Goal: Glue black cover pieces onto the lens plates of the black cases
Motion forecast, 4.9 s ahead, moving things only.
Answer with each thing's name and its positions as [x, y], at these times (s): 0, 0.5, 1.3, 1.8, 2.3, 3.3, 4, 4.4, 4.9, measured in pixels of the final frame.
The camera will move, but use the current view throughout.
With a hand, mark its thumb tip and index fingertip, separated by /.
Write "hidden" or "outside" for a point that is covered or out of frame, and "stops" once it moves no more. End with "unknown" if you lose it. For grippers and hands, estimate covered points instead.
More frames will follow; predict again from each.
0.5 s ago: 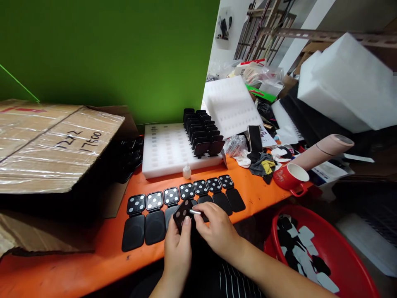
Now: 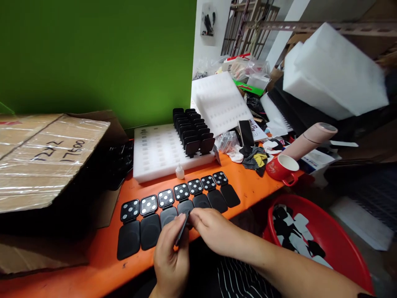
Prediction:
black hinged case with dotted plate: [183, 228] [186, 217] [186, 219] [188, 217] [186, 219] [186, 217] [188, 215] stops
slim silver metal tool: [191, 212] [193, 211] [198, 214] [197, 210] [193, 218] [192, 214] [189, 222] [198, 214] [195, 211]
left hand: [189, 233]/[186, 222] [190, 216]/[189, 211] [188, 221]/[190, 208] [192, 220]/[189, 205] [192, 217]/[193, 212] [189, 224]/[190, 206] [197, 223]/[199, 213] [198, 219]/[198, 211] [195, 222]/[197, 213]
right hand: [188, 217]/[193, 231] [194, 214]/[196, 220] [197, 217]/[197, 221] [195, 213]/[196, 215] [193, 224]/[196, 225] [191, 216]/[190, 222] [190, 223]/[188, 228] [196, 217]/[196, 220] [194, 215]/[192, 212]

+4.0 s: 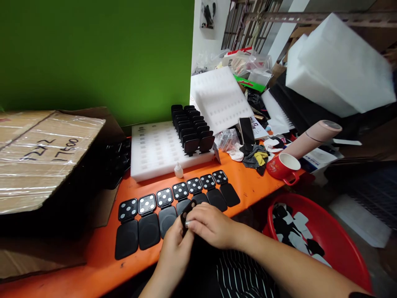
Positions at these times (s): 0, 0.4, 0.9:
slim silver metal tool: [188, 223] [197, 214] [194, 212]
right hand: [189, 225]/[187, 229] [195, 218]/[195, 221] [193, 216]/[191, 212]

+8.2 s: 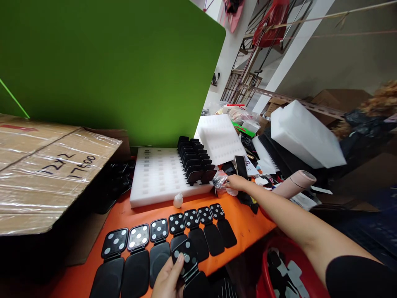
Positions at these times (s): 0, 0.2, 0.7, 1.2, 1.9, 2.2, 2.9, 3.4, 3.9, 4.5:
black hinged case with dotted plate: [190, 270] [190, 270] [185, 270] [196, 277] [189, 280] [189, 287] [179, 292] [189, 277] [183, 286] [179, 286]
slim silver metal tool: hidden [228, 182] [202, 256] [224, 237] [199, 258] [197, 264] [198, 262] [193, 279] [192, 282] [186, 283]
left hand: [188, 253]/[188, 249] [189, 252]/[188, 246] [183, 250]/[184, 256] [193, 255]/[196, 262] [182, 249]/[185, 257] [182, 252]/[183, 261] [174, 253]/[179, 263] outside/[191, 262] outside/[194, 283] [183, 297]/[185, 267]
right hand: [226, 186]/[226, 185] [228, 185]/[229, 188] [201, 259]/[200, 269] [216, 239]/[215, 250] [213, 237]/[206, 251] [212, 248]/[204, 257] [195, 267]/[189, 286] [191, 280]/[200, 297] [191, 274]/outside [184, 281]/outside

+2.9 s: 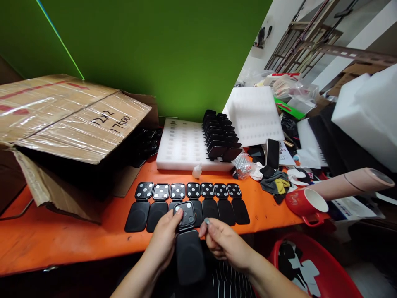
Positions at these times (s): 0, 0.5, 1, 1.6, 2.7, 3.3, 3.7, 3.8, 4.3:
black hinged case with dotted plate: [188, 238] [198, 230] [193, 234] [189, 233] [193, 241] [215, 228] [258, 207] [253, 204] [252, 200]
slim silver metal tool: [207, 223] [201, 233] [200, 234] [195, 234] [223, 267] [246, 232] [268, 207] [263, 205] [254, 221]
left hand: [187, 209]/[190, 218] [191, 246]/[201, 220] [196, 247]/[201, 237] [191, 242]/[196, 222] [190, 245]/[197, 230] [216, 226]/[213, 220] [254, 239]/[255, 214] [259, 245]/[258, 216] [249, 246]/[249, 223]
right hand: [204, 225]/[197, 237] [199, 233]/[205, 247] [200, 229]/[196, 246] [193, 232]/[201, 251] [196, 236]/[200, 246] [229, 236]/[229, 240] [260, 206]/[258, 210] [256, 203]/[256, 206] [251, 219]/[241, 209]

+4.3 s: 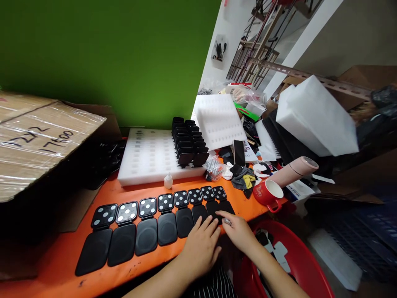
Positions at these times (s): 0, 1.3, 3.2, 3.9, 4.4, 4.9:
slim silver metal tool: [227, 222] [211, 231] hidden [181, 224] [200, 223] [166, 297]
black hinged case with dotted plate: hidden hidden [91, 178] [163, 264] [135, 250] [143, 239]
black hinged case with dotted plate: hidden hidden hidden [162, 244] [176, 240] [140, 263]
left hand: [223, 249]/[223, 225] [184, 273]/[194, 261] [89, 185]/[93, 180] [170, 267]/[174, 247] [143, 249]/[145, 242] [157, 248]/[164, 243]
right hand: [224, 221]/[215, 213] [205, 230]/[196, 223] unknown

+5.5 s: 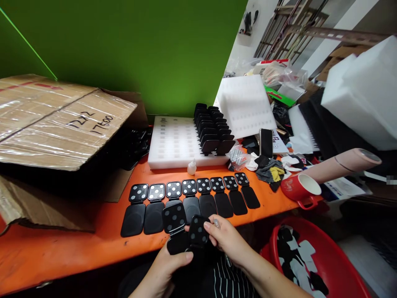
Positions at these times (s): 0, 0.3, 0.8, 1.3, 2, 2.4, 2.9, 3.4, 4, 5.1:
slim silver metal tool: [218, 226] [226, 240] [233, 244] [203, 230] [201, 223] [193, 225] [195, 222] [196, 220] [192, 231] [216, 263]
black hinged case with dotted plate: [177, 231] [173, 226] [169, 224] [182, 225] [192, 230] [190, 221] [192, 221] [191, 230] [181, 234] [194, 244]
black hinged case with dotted plate: [198, 243] [200, 236] [198, 206] stops
left hand: [194, 254]/[193, 232] [180, 231]/[180, 223] [177, 227]/[177, 219] [189, 247]/[190, 223] [194, 252]/[194, 217] [194, 241]/[187, 210] [198, 240]/[193, 214] [193, 248]/[192, 218] [189, 232]/[188, 223] [186, 252]/[198, 236]
right hand: [203, 221]/[210, 231] [208, 213]/[216, 225] [219, 210]/[216, 220] [202, 230]/[198, 241] [194, 226]/[199, 231] [189, 229]/[193, 231] [189, 225]/[194, 237] [197, 220]/[195, 232] [191, 224]/[191, 240] [199, 229]/[200, 242]

